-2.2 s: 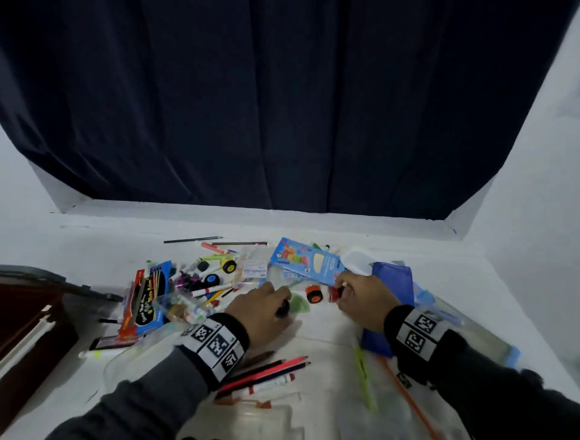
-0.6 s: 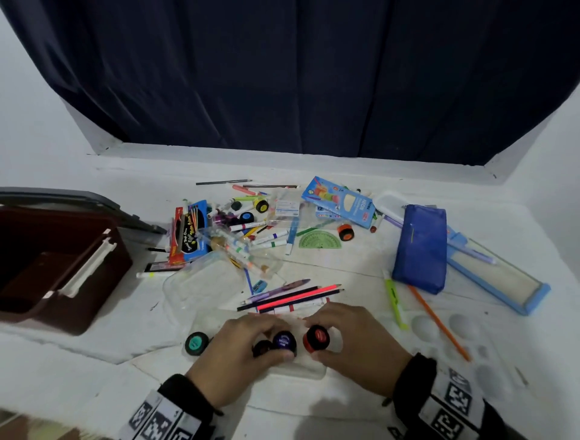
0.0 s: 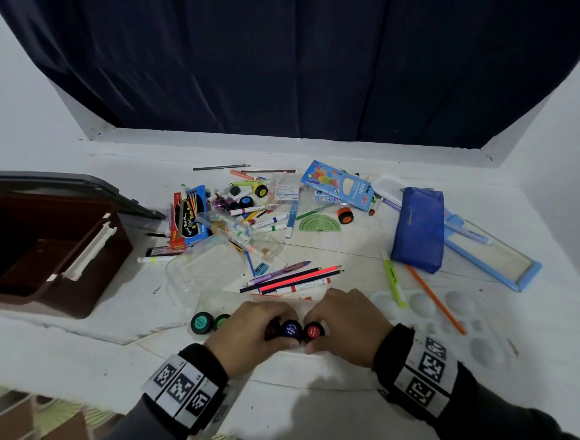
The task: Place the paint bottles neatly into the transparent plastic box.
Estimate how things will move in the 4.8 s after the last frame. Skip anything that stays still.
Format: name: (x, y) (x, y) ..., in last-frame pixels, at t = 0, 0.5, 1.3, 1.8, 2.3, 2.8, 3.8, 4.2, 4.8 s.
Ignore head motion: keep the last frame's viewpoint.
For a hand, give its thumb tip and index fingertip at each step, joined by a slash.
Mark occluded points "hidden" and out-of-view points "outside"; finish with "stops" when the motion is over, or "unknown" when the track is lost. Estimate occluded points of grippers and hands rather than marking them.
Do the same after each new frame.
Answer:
orange paint bottle: (344, 215) (344, 215) (337, 210) (335, 206) (291, 202) (262, 203) (317, 303) (314, 312) (313, 313)
purple paint bottle: (220, 202) (220, 202) (220, 202) (220, 202) (220, 197) (228, 200) (285, 303) (294, 308) (293, 310)
left hand: (300, 342)/(297, 325) (298, 346)/(294, 325) (276, 284)/(276, 275) (234, 213)/(229, 212) (215, 197)/(223, 192) (228, 207)/(228, 202) (285, 310)/(289, 289) (295, 317)/(299, 293) (296, 309)/(299, 299)
right hand: (301, 344)/(308, 331) (298, 354)/(301, 330) (335, 217)/(337, 211) (329, 209)/(325, 206) (283, 208)/(288, 193) (257, 213)/(258, 202) (310, 314)/(315, 300) (314, 310)/(316, 313) (309, 313)/(311, 304)

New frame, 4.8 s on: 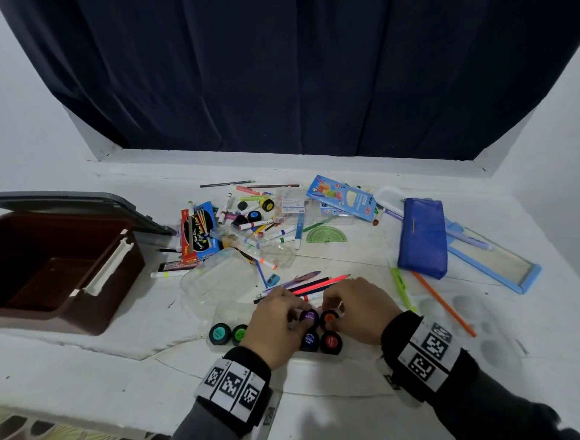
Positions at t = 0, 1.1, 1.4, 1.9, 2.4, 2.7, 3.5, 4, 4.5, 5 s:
black paint bottle: (240, 220) (240, 220) (240, 219) (238, 211) (218, 156) (232, 220) (263, 312) stops
light blue paint bottle: (255, 217) (255, 217) (253, 215) (256, 209) (276, 168) (303, 216) (288, 309) (287, 317) stops
left hand: (311, 317)/(314, 307) (228, 201)/(228, 198) (243, 216)/(237, 215) (246, 215)/(241, 209) (224, 172)/(223, 154) (241, 240)/(239, 215) (266, 325)/(273, 303) (265, 318)/(274, 303) (268, 314)/(270, 301) (267, 317)/(268, 302)
right hand: (324, 321)/(326, 311) (269, 205)/(262, 203) (253, 205)/(252, 200) (254, 207)/(257, 207) (272, 174)/(271, 162) (303, 222)/(300, 207) (286, 316)/(285, 307) (296, 320)/(280, 315) (283, 312)/(282, 304) (281, 317)/(284, 306)

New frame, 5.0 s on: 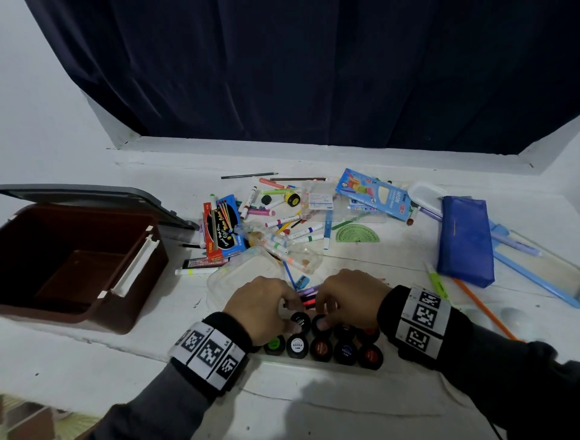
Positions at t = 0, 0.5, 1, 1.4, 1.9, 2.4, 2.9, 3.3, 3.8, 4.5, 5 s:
yellow paint bottle: (293, 199) (293, 199) (288, 191) (292, 205) (305, 240) (282, 311) (282, 320) stops
ochre paint bottle: (255, 239) (255, 239) (255, 239) (255, 239) (255, 239) (255, 239) (255, 239) (255, 239) (251, 236) (258, 226) (241, 202)
clear plastic marker sleeve: (287, 251) (287, 251) (287, 251) (287, 251) (287, 251) (287, 251) (287, 251) (287, 251) (285, 249) (350, 232) (354, 252)
left hand: (301, 325)/(301, 308) (260, 258)/(263, 243) (251, 239)/(265, 233) (254, 228)/(262, 228) (246, 269)/(255, 267) (256, 347)/(261, 310) (242, 306)/(252, 296) (246, 235)/(245, 237) (254, 237)/(251, 228) (265, 235)/(247, 236) (249, 205)/(246, 197)
right hand: (315, 325)/(317, 312) (304, 227)/(304, 230) (291, 206)/(283, 198) (299, 204)/(285, 199) (302, 241)/(291, 235) (279, 321)/(273, 307) (276, 323)/(266, 313) (272, 316)/(268, 307) (285, 278)/(288, 237) (331, 262)/(334, 233) (308, 329)/(297, 297)

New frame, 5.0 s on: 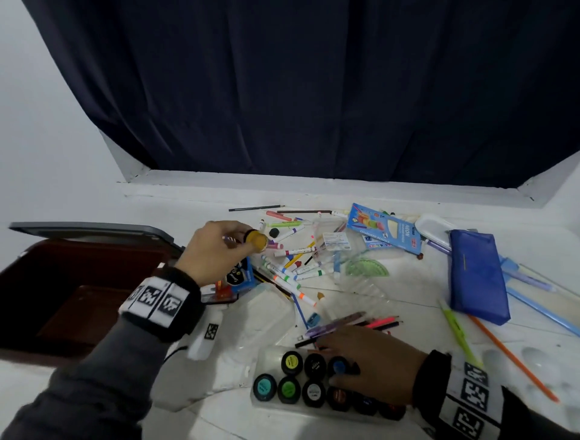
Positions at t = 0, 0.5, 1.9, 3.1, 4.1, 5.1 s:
transparent plastic paint box: (326, 381) (326, 381) (326, 374) (349, 387) (347, 389) (353, 397)
dark blue paint bottle: (365, 404) (365, 404) (365, 404) (409, 417) (412, 425) (412, 425)
red paint bottle: (392, 410) (392, 410) (392, 410) (435, 415) (439, 423) (439, 423)
orange paint bottle: (388, 374) (388, 374) (388, 374) (428, 387) (422, 388) (422, 388)
purple paint bottle: (364, 371) (364, 371) (364, 371) (399, 385) (395, 388) (395, 388)
black paint bottle: (315, 366) (315, 366) (315, 366) (347, 384) (346, 393) (346, 393)
light blue paint bottle: (339, 367) (339, 367) (339, 367) (374, 385) (371, 390) (371, 390)
yellow paint bottle: (292, 363) (292, 363) (292, 363) (320, 384) (323, 397) (323, 397)
ochre paint bottle: (255, 240) (265, 355) (275, 364) (295, 388) hidden (297, 400)
left hand: (262, 242)/(259, 235) (262, 375)/(277, 350) (282, 412)/(290, 348) outside/(309, 369) (328, 377)/(309, 341) (295, 432)/(296, 415)
right hand: (325, 374)/(311, 338) (329, 383)/(311, 353) (398, 416)/(383, 367) outside/(406, 375) (400, 343)/(407, 317) (443, 396)/(455, 412)

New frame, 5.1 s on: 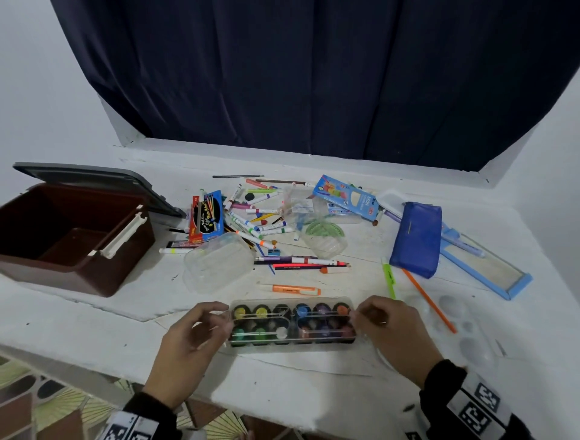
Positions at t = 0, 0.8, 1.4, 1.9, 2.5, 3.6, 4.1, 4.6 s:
transparent plastic paint box: (292, 323) (291, 326) (290, 326) (291, 326) (287, 326) (77, 206) (38, 207) (87, 224)
dark blue paint bottle: (326, 333) (326, 333) (326, 333) (326, 333) (324, 332) (106, 223) (63, 223) hidden
purple paint bottle: (322, 310) (322, 310) (322, 310) (322, 310) hidden (131, 203) (85, 208) hidden
black paint bottle: (282, 311) (282, 311) (282, 311) (282, 311) (281, 313) (85, 193) (48, 199) (95, 213)
light blue paint bottle: (302, 310) (302, 310) (302, 310) (302, 310) (302, 313) (107, 198) (63, 202) (107, 218)
yellow paint bottle: (262, 312) (262, 312) (262, 312) (262, 312) (260, 314) (58, 188) (26, 193) (74, 206)
ochre paint bottle: (240, 312) (240, 312) (240, 312) (240, 312) (240, 316) (32, 183) (4, 188) (53, 199)
left hand: (230, 330)/(231, 316) (236, 339)/(232, 320) (235, 333)/(222, 317) (235, 336)/(225, 337) (237, 339)/(232, 315) (11, 201)/(21, 178) outside/(6, 183) (32, 212)/(54, 192)
right hand: (352, 313)/(358, 324) (338, 317)/(349, 303) (336, 317)/(349, 307) (338, 317)/(360, 320) (307, 355)/(307, 294) (96, 246)/(121, 189) (49, 244)/(79, 194) (112, 265)/(132, 213)

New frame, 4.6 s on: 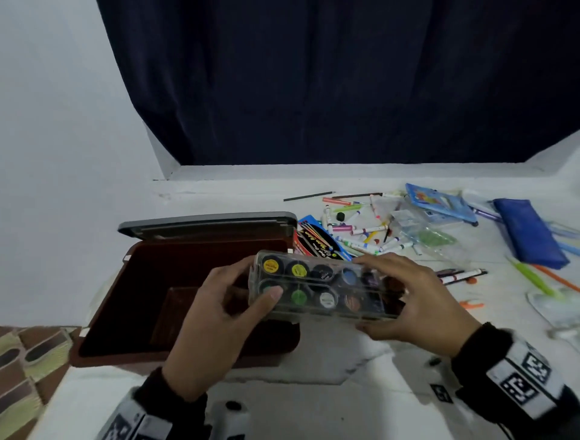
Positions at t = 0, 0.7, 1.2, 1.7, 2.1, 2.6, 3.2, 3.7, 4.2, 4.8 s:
transparent plastic paint box: (324, 289) (440, 322) (445, 342) (449, 344) (455, 343) (434, 347) (348, 263) (200, 274) (201, 291) (184, 290)
dark blue paint bottle: hidden hidden (460, 344) (456, 344) (456, 344) (429, 316) (388, 275) (258, 271) hidden hidden
black paint bottle: (323, 273) (418, 311) (415, 333) (417, 333) (417, 333) (412, 332) (329, 252) (208, 261) (208, 283) (193, 284)
light blue paint bottle: (349, 277) (441, 312) (436, 328) (435, 328) (435, 328) (430, 327) (357, 250) (230, 255) (226, 280) (212, 282)
yellow paint bottle: (298, 270) (400, 311) (397, 337) (399, 337) (399, 337) (398, 337) (310, 251) (178, 267) (179, 284) (161, 282)
ochre paint bottle: (271, 266) (379, 310) (379, 342) (383, 342) (383, 342) (381, 343) (283, 251) (154, 274) (158, 286) (139, 283)
left hand: (280, 290)/(268, 256) (392, 337)/(393, 305) (404, 375)/(371, 329) (424, 372)/(381, 325) (429, 376)/(386, 325) (405, 355)/(380, 317) (260, 268)/(254, 244) (122, 274)/(125, 262) (142, 288)/(141, 268) (154, 291)/(160, 272)
right hand: (360, 332)/(350, 264) (457, 357)/(426, 296) (467, 358)/(443, 307) (479, 337)/(488, 335) (471, 328)/(493, 337) (448, 372)/(415, 318) (372, 303)/(351, 233) (238, 293)/(231, 241) (240, 314)/(229, 271) (235, 293)/(229, 274)

